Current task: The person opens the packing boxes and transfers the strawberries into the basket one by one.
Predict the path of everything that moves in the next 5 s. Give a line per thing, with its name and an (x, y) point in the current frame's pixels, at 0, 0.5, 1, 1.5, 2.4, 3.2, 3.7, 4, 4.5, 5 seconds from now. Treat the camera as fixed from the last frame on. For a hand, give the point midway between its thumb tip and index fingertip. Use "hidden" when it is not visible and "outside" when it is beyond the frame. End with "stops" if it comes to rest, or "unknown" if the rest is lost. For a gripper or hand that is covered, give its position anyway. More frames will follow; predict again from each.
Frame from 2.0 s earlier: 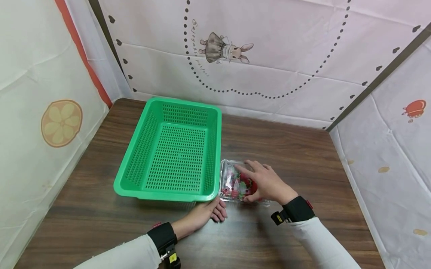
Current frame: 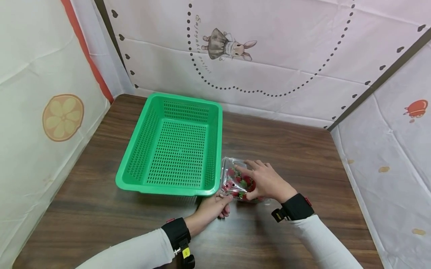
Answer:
green plastic basket: (175, 145) (175, 145) (175, 145) (175, 145) (175, 145) (175, 145) (175, 145) (177, 145) (179, 147) (184, 152)
left hand: (223, 198) (222, 199) (220, 201) (220, 201) (220, 201) (201, 196) (124, 147) (127, 145) (128, 146) (130, 150)
right hand: (231, 180) (233, 179) (237, 176) (251, 151) (249, 151) (249, 155) unknown

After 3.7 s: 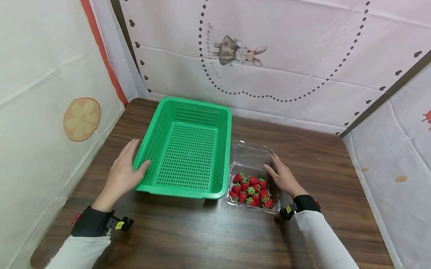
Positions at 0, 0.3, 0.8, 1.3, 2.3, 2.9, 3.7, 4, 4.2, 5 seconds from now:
green plastic basket: (187, 149) (187, 148) (188, 149) (193, 154) stops
red strawberry: hidden hidden hidden hidden (251, 189) (238, 164) (211, 163) (212, 166) (212, 168) (211, 172)

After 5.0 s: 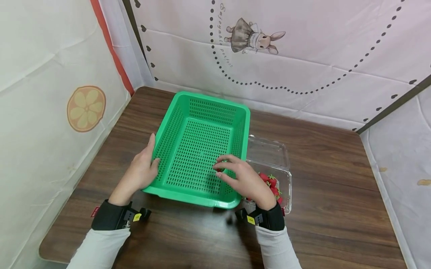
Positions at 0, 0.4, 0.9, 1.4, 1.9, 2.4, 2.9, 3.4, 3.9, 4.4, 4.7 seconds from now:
red strawberry: (219, 168) (211, 176) stops
red strawberry: (274, 192) (274, 192) (274, 192) (274, 192) (274, 192) (274, 192) (273, 193) (273, 195) (274, 194) (273, 187) (267, 178)
right hand: (207, 171) (208, 169) (213, 168) (243, 171) (261, 187) (262, 193) (261, 194) (259, 194) (261, 192) (259, 184) (252, 176)

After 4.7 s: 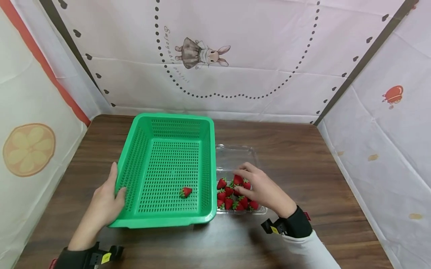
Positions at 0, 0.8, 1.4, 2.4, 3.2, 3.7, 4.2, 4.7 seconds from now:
red strawberry: (238, 181) (207, 173) (180, 169) (157, 181) stops
right hand: (224, 182) (194, 175) (166, 172) (154, 188) (142, 179) (183, 172) (212, 177) (224, 185)

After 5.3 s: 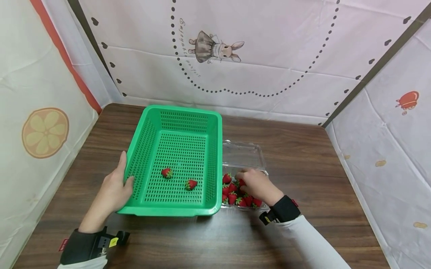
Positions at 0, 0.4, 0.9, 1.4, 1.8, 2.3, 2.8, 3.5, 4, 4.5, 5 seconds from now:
red strawberry: (241, 182) (241, 183) (241, 183) (244, 176) (234, 165) (204, 159) (181, 168) (178, 178) (179, 186) stops
right hand: (229, 184) (229, 185) (229, 185) (231, 179) (218, 167) (191, 162) (168, 172) (172, 182) (172, 181) (171, 172) (212, 165)

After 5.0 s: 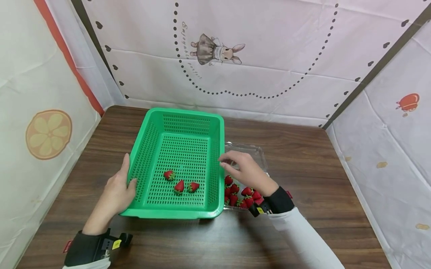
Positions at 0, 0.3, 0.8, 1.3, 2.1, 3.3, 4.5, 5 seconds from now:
red strawberry: (234, 188) (234, 188) (235, 188) (236, 186) (228, 160) (182, 166) (180, 175) (180, 175)
right hand: (211, 164) (220, 177) (225, 188) (227, 188) (218, 163) (174, 169) (175, 163) (188, 162)

